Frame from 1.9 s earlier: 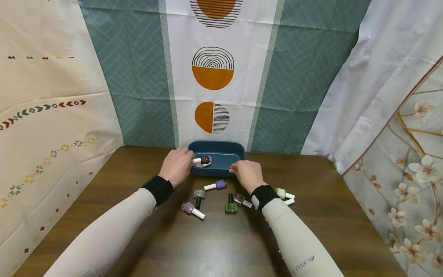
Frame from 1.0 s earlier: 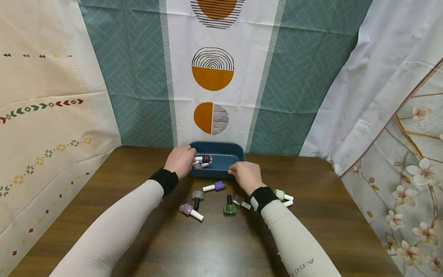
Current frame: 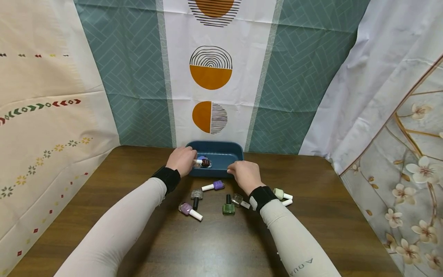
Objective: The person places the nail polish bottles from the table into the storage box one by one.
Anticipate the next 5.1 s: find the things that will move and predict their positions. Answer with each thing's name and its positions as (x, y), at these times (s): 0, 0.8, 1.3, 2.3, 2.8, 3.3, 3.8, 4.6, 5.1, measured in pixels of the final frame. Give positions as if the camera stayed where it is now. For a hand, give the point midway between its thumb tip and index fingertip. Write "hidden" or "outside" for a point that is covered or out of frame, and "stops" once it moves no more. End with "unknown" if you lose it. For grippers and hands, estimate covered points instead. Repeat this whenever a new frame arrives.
left hand: (192, 162) (193, 163) (193, 163) (193, 162) (193, 157) (190, 157) (193, 168) (195, 194) (194, 206)

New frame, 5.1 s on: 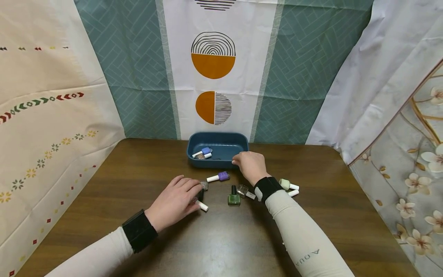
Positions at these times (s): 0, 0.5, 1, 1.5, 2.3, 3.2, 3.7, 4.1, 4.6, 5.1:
mauve nail polish bottle with white cap: (200, 204) (200, 204) (198, 204) (198, 203) (197, 204) (199, 195) (200, 182) (202, 172) (207, 159) (207, 150)
left hand: (199, 198) (196, 204) (195, 204) (194, 203) (193, 204) (195, 198) (196, 187) (198, 177) (202, 162) (203, 154)

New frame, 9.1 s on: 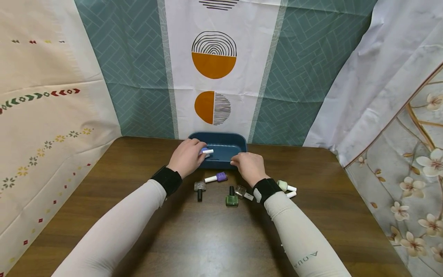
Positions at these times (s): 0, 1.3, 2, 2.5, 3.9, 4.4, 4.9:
silver glitter nail polish bottle with black cap: (200, 189) (200, 189) (200, 189) (202, 189) (199, 188) (203, 183) (204, 169)
left hand: (203, 151) (198, 186) (201, 192) (202, 194) (189, 192) (191, 188) (192, 174)

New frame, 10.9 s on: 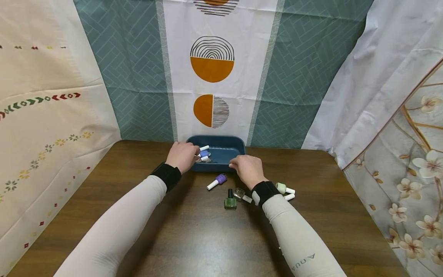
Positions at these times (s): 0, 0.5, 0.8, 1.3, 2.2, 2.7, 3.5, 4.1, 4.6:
left hand: (196, 158) (197, 159) (198, 168) (202, 179) (208, 188) stops

